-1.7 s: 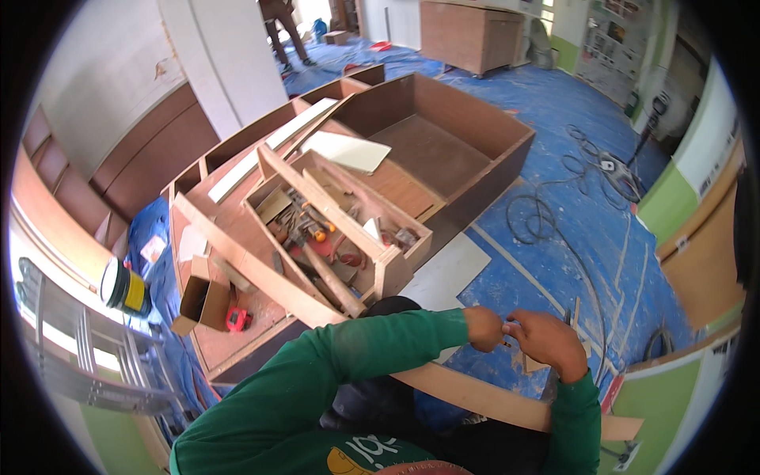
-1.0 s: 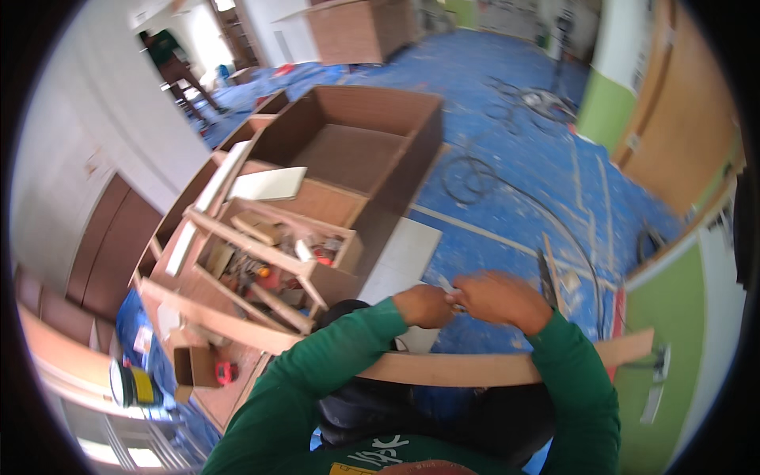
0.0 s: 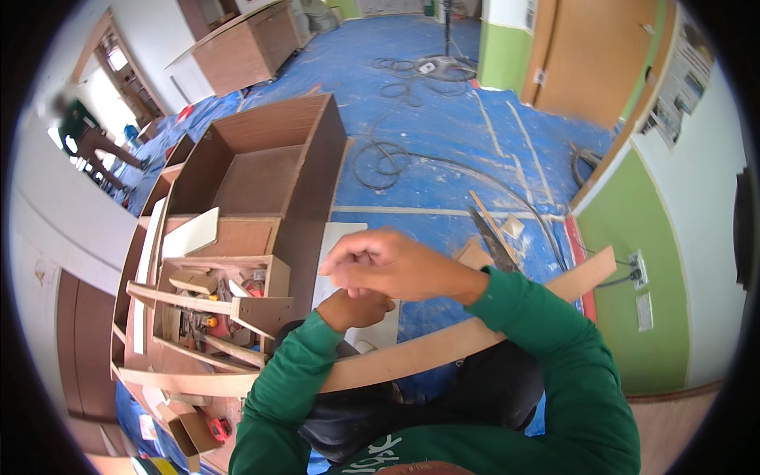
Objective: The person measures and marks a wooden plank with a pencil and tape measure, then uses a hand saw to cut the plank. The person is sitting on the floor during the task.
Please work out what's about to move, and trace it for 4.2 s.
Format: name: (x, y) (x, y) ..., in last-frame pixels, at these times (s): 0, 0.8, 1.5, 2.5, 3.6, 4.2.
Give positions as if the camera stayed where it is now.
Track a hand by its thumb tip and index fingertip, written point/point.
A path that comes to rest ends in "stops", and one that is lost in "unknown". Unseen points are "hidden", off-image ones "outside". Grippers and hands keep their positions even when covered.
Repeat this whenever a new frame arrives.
long wooden plank: (368, 368) (368, 368) (368, 368) (368, 368) (358, 366) (292, 368)
yellow pencil: (399, 299) (406, 298) hidden (403, 300) (348, 305) hidden
left hand: (398, 299)/(394, 291) (397, 309)/(391, 299) (396, 329)/(395, 316) (395, 312)/(387, 303) (354, 325)/(350, 285) (196, 313)/(193, 298)
right hand: (332, 280)/(333, 280) (482, 460)/(453, 463) (350, 331)/(374, 342) (463, 425)/(434, 414) (382, 357)/(389, 345) (396, 390)/(386, 348)

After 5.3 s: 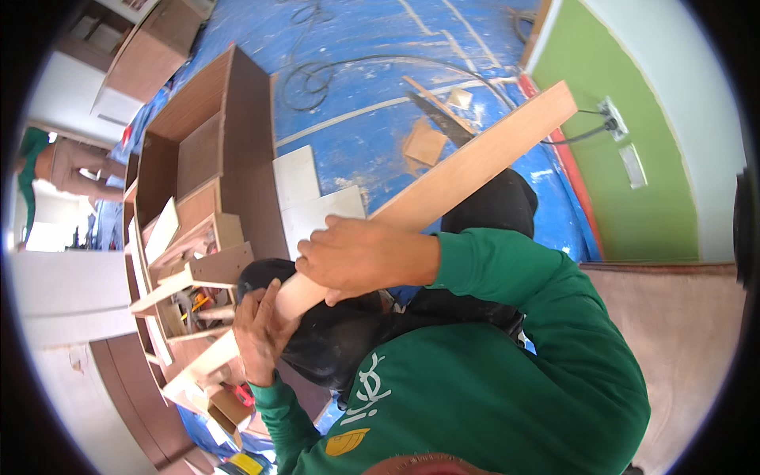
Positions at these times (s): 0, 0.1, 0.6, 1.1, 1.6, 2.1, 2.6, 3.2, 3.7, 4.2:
long wooden plank: (303, 291) (285, 283) (186, 253) (178, 220) (214, 216) (213, 217) (223, 196) (234, 173) (365, 116) (326, 133)
left hand: (295, 320)/(276, 280) (281, 315)/(259, 273) (231, 235)/(200, 190) (252, 186)/(242, 142) (222, 234)/(200, 202) (194, 267)/(181, 265) (191, 239)/(183, 244) (229, 190)/(205, 164) (313, 184)/(317, 166) (278, 131)/(265, 109)
right hand: (330, 296)/(320, 263) (317, 287)/(310, 249) (251, 164)/(269, 135) (281, 129)/(306, 117) (298, 151)/(327, 140) (294, 171)/(308, 131) (346, 125)/(328, 98) (304, 121)/(287, 74) (291, 187)/(308, 153) (531, 225)/(542, 223)

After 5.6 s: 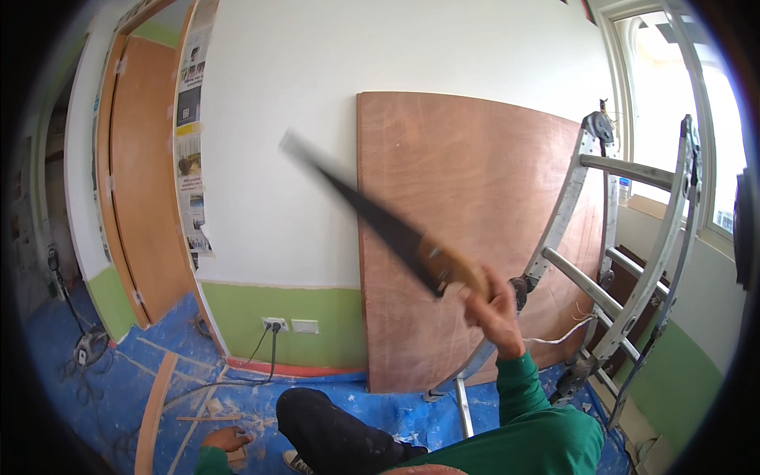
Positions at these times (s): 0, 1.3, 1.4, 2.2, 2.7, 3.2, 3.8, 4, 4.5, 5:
hand saw with wooden handle: (398, 235) (159, 297) (147, 333) (168, 417) (192, 455) (193, 460) (203, 465) (215, 465) (190, 462) (152, 448)
left hand: (251, 438)/(238, 435) (226, 375)/(199, 343) (279, 348)/(235, 306) (146, 458)/(135, 462) (136, 452)/(127, 457) stops
right hand: (461, 291)/(465, 258) (208, 343)/(202, 318) (195, 384)/(186, 352) (233, 448)/(212, 422) outside/(231, 459) outside/(242, 465) outside/(259, 467) outside/(280, 464) outside/(229, 463) (190, 465)/(180, 451)

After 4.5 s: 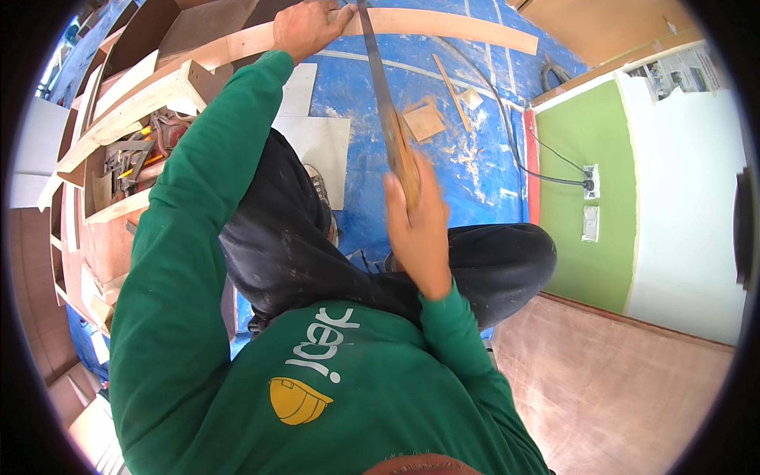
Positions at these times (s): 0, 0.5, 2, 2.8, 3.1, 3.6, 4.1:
long wooden plank: (246, 43) (247, 44) (246, 40) (242, 43) (229, 47) (235, 49) (235, 50)
hand saw with wooden handle: (385, 101) (373, 34) (396, 108) (359, 19) (364, 32) outside (360, 4)
left hand: (353, 10)/(333, 8) (354, 15)/(339, 10) (336, 25)/(341, 10) (327, 30)/(333, 12) (330, 30)/(334, 13) (333, 36)/(338, 20) (341, 47)/(334, 24)
right hand: (393, 184)/(408, 154) (378, 96)/(395, 76) (417, 217)/(435, 180) (376, 91)/(392, 64) (389, 112)/(404, 84) (378, 64)/(393, 43) (374, 76)/(391, 53)

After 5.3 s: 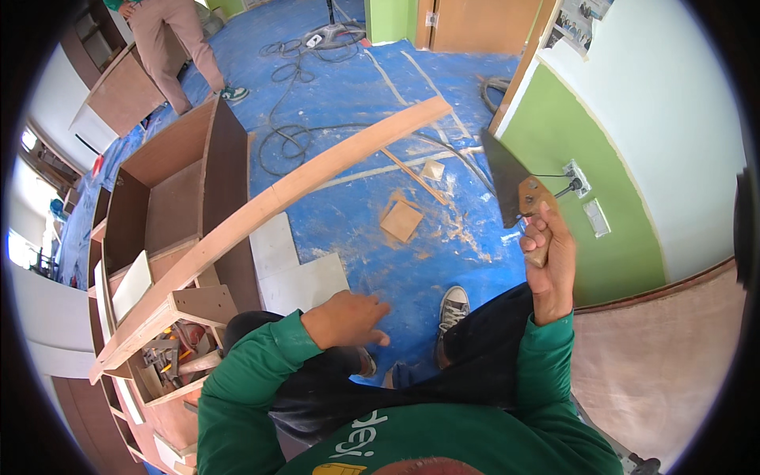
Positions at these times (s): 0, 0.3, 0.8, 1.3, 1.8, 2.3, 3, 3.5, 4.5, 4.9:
long wooden plank: (243, 222) (243, 222) (243, 222) (243, 222) (243, 222) (243, 222) (243, 222) (243, 222) (174, 287) (186, 270)
hand saw with wooden handle: (511, 180) (459, 222) (420, 249) (394, 262) (401, 252) (412, 248) (414, 250) (421, 249) (483, 180) (507, 156)
left hand: (384, 337)/(380, 311) (371, 313)/(365, 284) (354, 305)/(345, 278) (388, 307)/(379, 293) (400, 283)/(401, 279) (401, 285)/(397, 285) (379, 301)/(376, 300) (410, 289)/(418, 278) (282, 187)/(239, 143) (302, 205)/(271, 180)
right hand: (547, 203)/(544, 203) (501, 223)/(487, 213) (441, 263)/(429, 241) (442, 235)/(425, 222) (454, 207)/(445, 184) (473, 201)/(453, 185) (478, 219)/(458, 208) (478, 211)/(452, 209) (513, 219)/(504, 180) (532, 201)/(530, 184)

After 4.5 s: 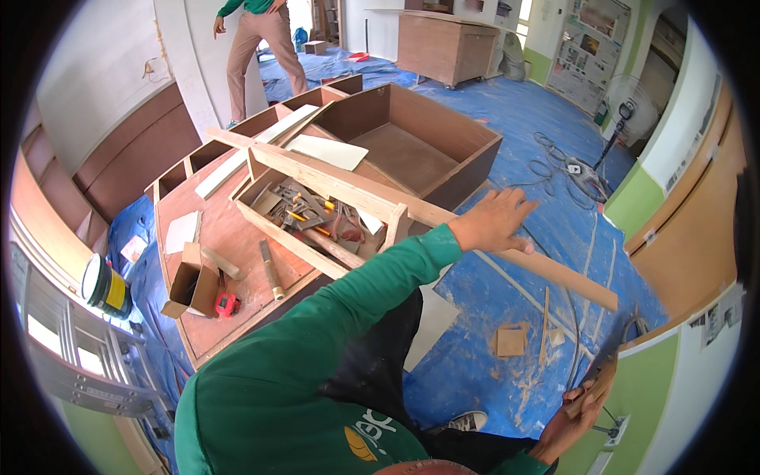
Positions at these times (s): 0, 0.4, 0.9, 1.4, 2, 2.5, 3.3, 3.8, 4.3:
hand saw with wooden handle: (602, 362) (616, 366) (588, 293) (578, 288) (568, 279) (568, 277) (566, 285) (561, 286) (559, 285)
left hand: (528, 250)/(534, 201) (508, 268)/(503, 233) (503, 271)/(506, 241) (504, 272)/(507, 244) (507, 273)/(508, 246) (509, 273)/(510, 244) (504, 274)/(507, 246) (504, 274)/(506, 242) (513, 264)/(503, 240)
right hand: (594, 395)/(607, 374) (600, 404)/(607, 396) (572, 360)/(575, 356) (571, 359)/(560, 363) (589, 358)/(558, 344) (581, 350)/(558, 348) (562, 345)/(550, 349) (563, 338)/(552, 352) (555, 339)/(552, 340)

